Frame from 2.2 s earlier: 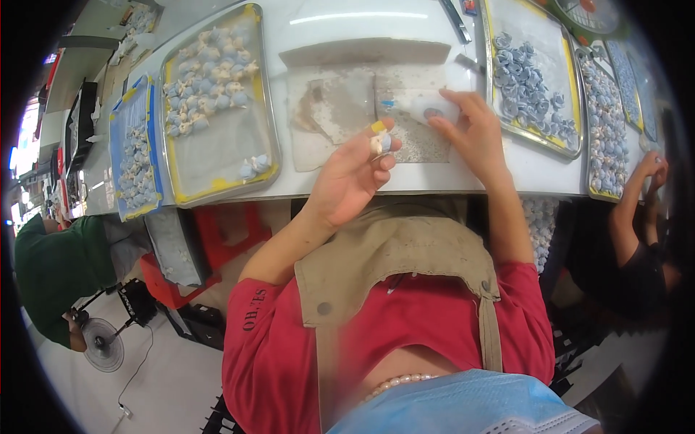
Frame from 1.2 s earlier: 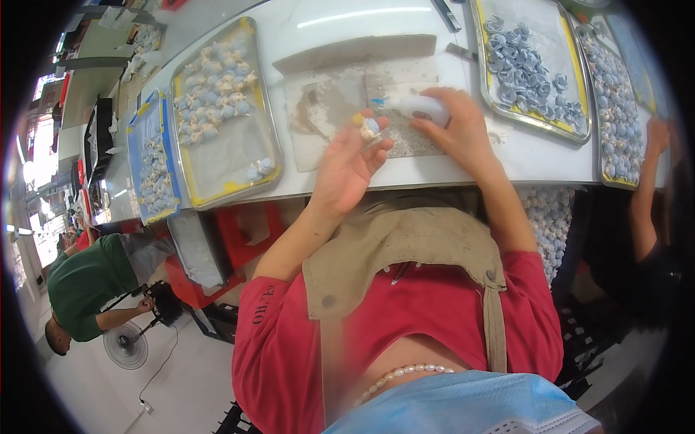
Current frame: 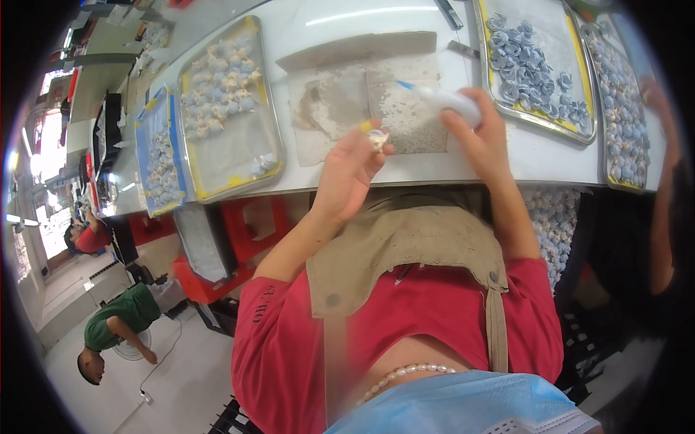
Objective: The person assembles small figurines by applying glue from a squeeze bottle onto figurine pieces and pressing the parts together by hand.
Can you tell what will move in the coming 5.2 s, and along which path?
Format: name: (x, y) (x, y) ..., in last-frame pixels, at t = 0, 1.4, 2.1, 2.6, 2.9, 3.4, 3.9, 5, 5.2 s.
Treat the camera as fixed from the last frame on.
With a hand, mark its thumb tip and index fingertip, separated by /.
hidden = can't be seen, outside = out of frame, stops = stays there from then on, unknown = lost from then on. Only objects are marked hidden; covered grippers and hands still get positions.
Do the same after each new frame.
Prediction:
white glue squeeze bottle with blue tip: (451, 103) (441, 166) (452, 153) (421, 96) stops
small blue and cream figurine: (377, 139) (371, 154) (371, 152) hidden hidden hidden hidden (378, 162) (382, 163)
small blue figurine shell piece: hidden hidden hidden hidden hidden (518, 60) (500, 77) (396, 162) (395, 163)
left hand: (363, 139)/(372, 122) (382, 165)/(380, 139) (378, 162)/(380, 139) (373, 165)/(371, 140) (383, 167)/(381, 143) (392, 166)/(391, 141) (385, 159)/(385, 134) (391, 173)/(391, 139) (392, 174)/(395, 145)
right hand: (442, 118)/(454, 101) (436, 170)/(457, 155) (441, 156)/(462, 142) (488, 79)/(493, 76) (503, 88)/(498, 80) (519, 65)/(517, 55) (506, 90)/(507, 72) (405, 172)/(405, 159) (409, 175)/(407, 165)

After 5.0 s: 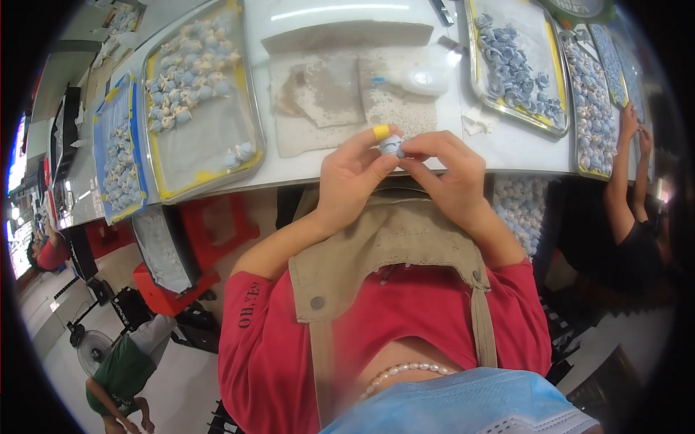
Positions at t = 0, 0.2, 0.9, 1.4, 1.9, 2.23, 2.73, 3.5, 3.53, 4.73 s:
white glue squeeze bottle with blue tip: (418, 81) (418, 81) (418, 81) (418, 81) (418, 81) (418, 81) (416, 85) (449, 95) (448, 99) (429, 139)
small blue and cream figurine: (390, 146) (391, 149) (397, 149) (406, 153) (410, 166) (341, 152) (277, 153) (213, 157) stops
small blue figurine shell piece: (399, 149) (396, 150) (401, 149) (411, 155) (413, 168) (345, 153) hidden hidden hidden hidden
small blue and cream figurine: hidden hidden hidden hidden hidden hidden hidden (376, 136) (377, 137) (365, 145)
left hand: (395, 160)/(392, 126) (395, 161)/(395, 132) (403, 161)/(403, 140) (409, 167)/(412, 136) (414, 175)/(421, 153) (332, 153)/(327, 133) (222, 105)/(220, 94) (362, 145)/(364, 121) (367, 145)/(368, 122) (372, 156)/(369, 132)
right hand: (407, 160)/(409, 146) (411, 162)/(412, 152) (419, 158)/(422, 152) (415, 170)/(401, 124) (414, 175)/(403, 140) (390, 166)/(378, 113) (429, 86)/(431, 66) (436, 111)/(442, 98) (441, 113)/(446, 101) (429, 153)/(450, 134)

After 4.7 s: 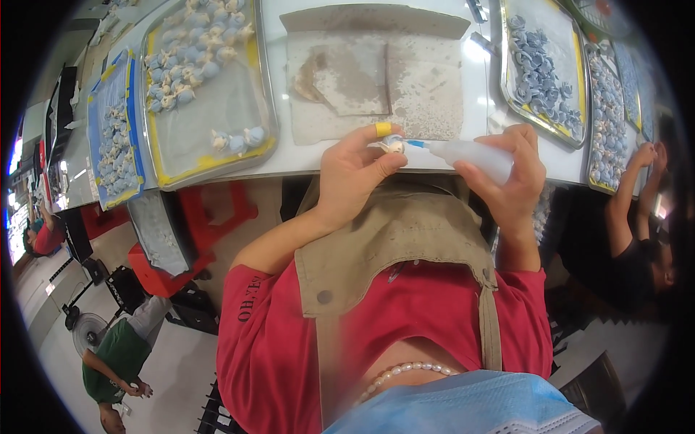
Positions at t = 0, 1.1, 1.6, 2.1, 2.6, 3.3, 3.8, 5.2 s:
white glue squeeze bottle with blue tip: (476, 158) (491, 136) (491, 136) (491, 136) (491, 136) (491, 136) (491, 136) hidden
small blue and cream figurine: (392, 144) (373, 141) (389, 144) (391, 142) (452, 131) (441, 141) (448, 158) (493, 145)
small blue figurine shell piece: hidden hidden hidden (548, 68) (475, 143) (446, 144) (452, 160) hidden
left hand: (400, 157)/(396, 130) (377, 153)/(367, 122) (391, 158)/(386, 128) (392, 154)/(390, 123) (453, 149)/(452, 112) (445, 156)/(448, 128) (451, 171)/(460, 140) (500, 159)/(502, 131)
right hand: (461, 162)/(485, 145) (480, 96)/(488, 89) (520, 75)/(521, 63) (537, 75)/(549, 71) (478, 157)/(486, 135) (461, 157)/(465, 149) (455, 172)/(451, 127) (497, 153)/(489, 111)

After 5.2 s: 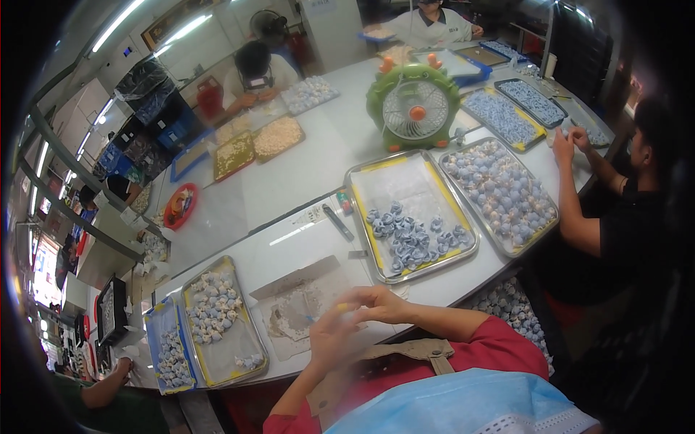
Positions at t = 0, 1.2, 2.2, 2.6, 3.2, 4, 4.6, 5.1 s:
small blue and cream figurine: (347, 317) (303, 339) (306, 338) (315, 338) (314, 337) (315, 326) (304, 332) (318, 349)
small blue figurine shell piece: hidden (305, 339) (308, 338) (316, 339) (316, 338) (317, 327) (306, 332) (320, 350)
left hand: (352, 322)/(351, 305) (303, 347)/(306, 326) (306, 346)/(308, 324) (315, 346)/(319, 326) (315, 344)/(317, 324) (316, 332)/(318, 313) (310, 337)/(308, 319) (322, 355)/(323, 335)
right hand: (352, 319)/(337, 301) (305, 343)/(297, 325) (309, 344)/(301, 325) (317, 344)/(308, 323) (315, 343)/(304, 326) (320, 330)/(306, 315) (306, 331)/(299, 323) (322, 350)/(310, 340)

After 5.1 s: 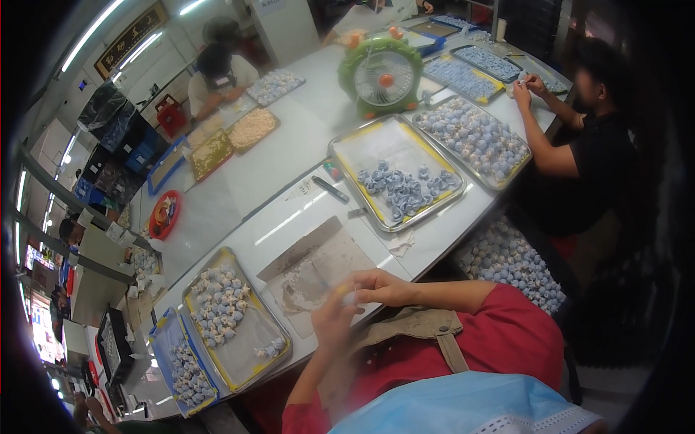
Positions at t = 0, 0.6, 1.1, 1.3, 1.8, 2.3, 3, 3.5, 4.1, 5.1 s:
small blue and cream figurine: (349, 298) (397, 261) (409, 246) (397, 252) (410, 242) (405, 245) (381, 267) (345, 304) (348, 302) (338, 292)
small blue figurine shell piece: (351, 298) (401, 259) (414, 242) (401, 248) (413, 239) (408, 241) (383, 265) (344, 305) (348, 303) (337, 292)
left hand: (354, 303)/(349, 284) (405, 264)/(397, 247) (423, 244)/(413, 230) (409, 255)/(401, 239) (420, 244)/(413, 228) (416, 244)/(407, 229) (388, 271)/(383, 255) (347, 308)/(343, 289) (349, 308)/(347, 288) (341, 298)/(336, 279)
right hand: (354, 296)/(338, 291) (403, 256)/(384, 254) (418, 242)/(398, 237) (406, 247)/(386, 244) (417, 237)/(400, 231) (411, 241)/(393, 235) (386, 268)/(367, 258) (294, 153)/(294, 135) (495, 303)/(498, 280) (346, 293)/(321, 283)

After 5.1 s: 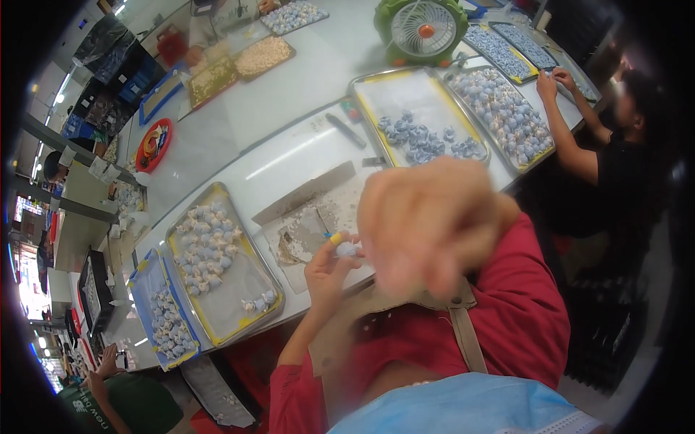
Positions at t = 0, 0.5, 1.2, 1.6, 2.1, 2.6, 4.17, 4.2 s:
white glue squeeze bottle with blue tip: (350, 231) (350, 231) (350, 231) (350, 231) (357, 228) (373, 223) (400, 226) (401, 225)
small blue and cream figurine: (346, 250) (347, 242) (356, 254) (240, 271) (256, 279) stops
small blue figurine shell piece: (347, 251) (349, 242) (353, 254) (240, 272) hidden hidden hidden hidden
small blue and cream figurine: hidden hidden hidden hidden hidden (289, 251) (342, 246) (342, 245)
left hand: (350, 259)/(348, 236) (349, 251)/(343, 226) (354, 264)/(350, 242) (253, 273)/(242, 267) (232, 247)/(223, 245) (298, 258)/(286, 243) (347, 253)/(341, 237) (346, 252)/(340, 236)
right hand: (426, 291)/(397, 276) (356, 243)/(338, 226) (355, 258)/(338, 242) (346, 252)/(331, 233) (366, 228)/(359, 206) (373, 235)/(376, 219) (383, 235)/(389, 217) (384, 233)/(390, 216)

